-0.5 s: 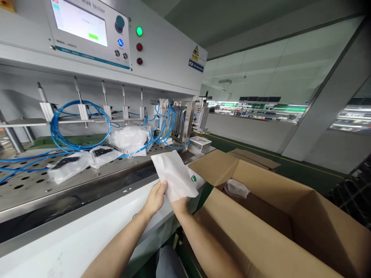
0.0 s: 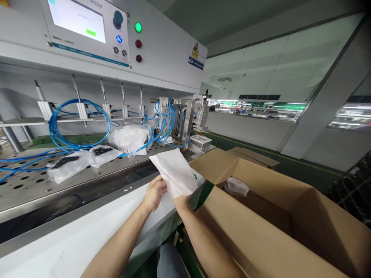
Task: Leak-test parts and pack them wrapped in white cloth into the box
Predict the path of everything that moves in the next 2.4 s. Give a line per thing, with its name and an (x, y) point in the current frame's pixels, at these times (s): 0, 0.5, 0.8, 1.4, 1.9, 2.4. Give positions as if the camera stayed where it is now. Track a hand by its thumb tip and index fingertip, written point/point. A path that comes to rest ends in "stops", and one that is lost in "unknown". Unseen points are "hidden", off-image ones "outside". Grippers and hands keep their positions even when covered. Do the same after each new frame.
part wrapped in white cloth bag: (175, 174) (173, 178) (164, 172) (171, 182) (175, 185) (238, 170)
left hand: (167, 179)/(169, 180) (168, 178)/(171, 182) (160, 174)/(163, 178) (170, 184)/(170, 183) (171, 195)/(171, 184) (164, 184)/(161, 181)

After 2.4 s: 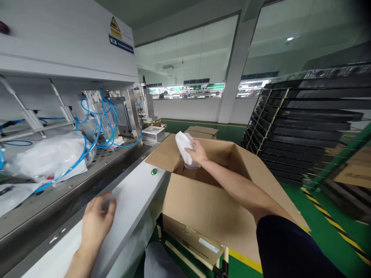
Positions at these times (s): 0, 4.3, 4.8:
part wrapped in white cloth bag: (187, 149) (198, 161) (198, 161)
left hand: (114, 199)/(112, 194) (12, 199)/outside outside

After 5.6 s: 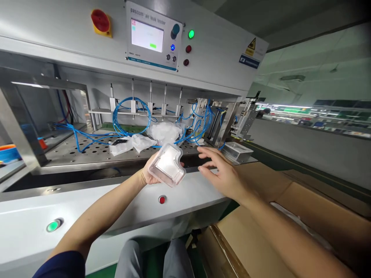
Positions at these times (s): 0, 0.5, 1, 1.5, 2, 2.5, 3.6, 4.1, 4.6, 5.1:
clear plastic tank part: (168, 164) (189, 189) (205, 177) (246, 150) (240, 146) hidden hidden (239, 148) stops
left hand: (165, 148)/(180, 162) (187, 168)/(192, 188) (192, 164)/(193, 176) (173, 175)/(171, 171) unknown
right hand: (201, 168)/(196, 150) (205, 191)/(197, 163) (218, 180)/(219, 162) (254, 152)/(263, 152) (243, 147)/(250, 145) unknown

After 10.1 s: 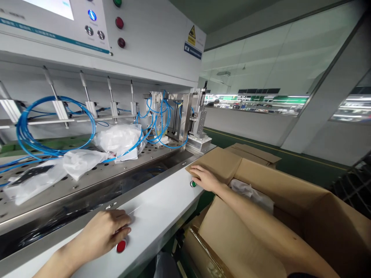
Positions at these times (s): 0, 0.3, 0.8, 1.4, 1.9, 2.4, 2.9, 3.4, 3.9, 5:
left hand: (129, 226)/(127, 230) (129, 226)/(127, 230) (129, 226)/(127, 231) (129, 226)/(128, 229) (129, 226)/(129, 229) (129, 226)/(129, 229) (129, 226)/(128, 230) (129, 226)/(128, 230) (129, 226)/(129, 229) (97, 185)/(97, 177)

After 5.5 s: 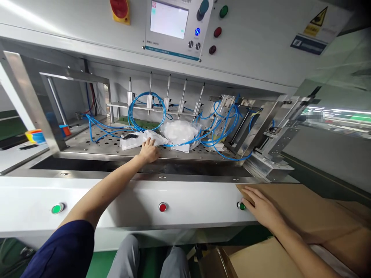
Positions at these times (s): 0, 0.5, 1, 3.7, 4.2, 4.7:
white cloth bag: (154, 138) (166, 135) (173, 169) (172, 170) (175, 181) (177, 182)
left hand: (159, 154)/(158, 151) (154, 142)/(156, 141) (160, 170)/(166, 171) (152, 162)/(152, 161) (160, 178)/(169, 175) (161, 174)/(165, 176)
right hand: (242, 198)/(239, 191) (242, 198)/(239, 191) (226, 185)/(220, 184) (194, 181)/(199, 184) (196, 180)/(200, 184) (223, 179)/(224, 182)

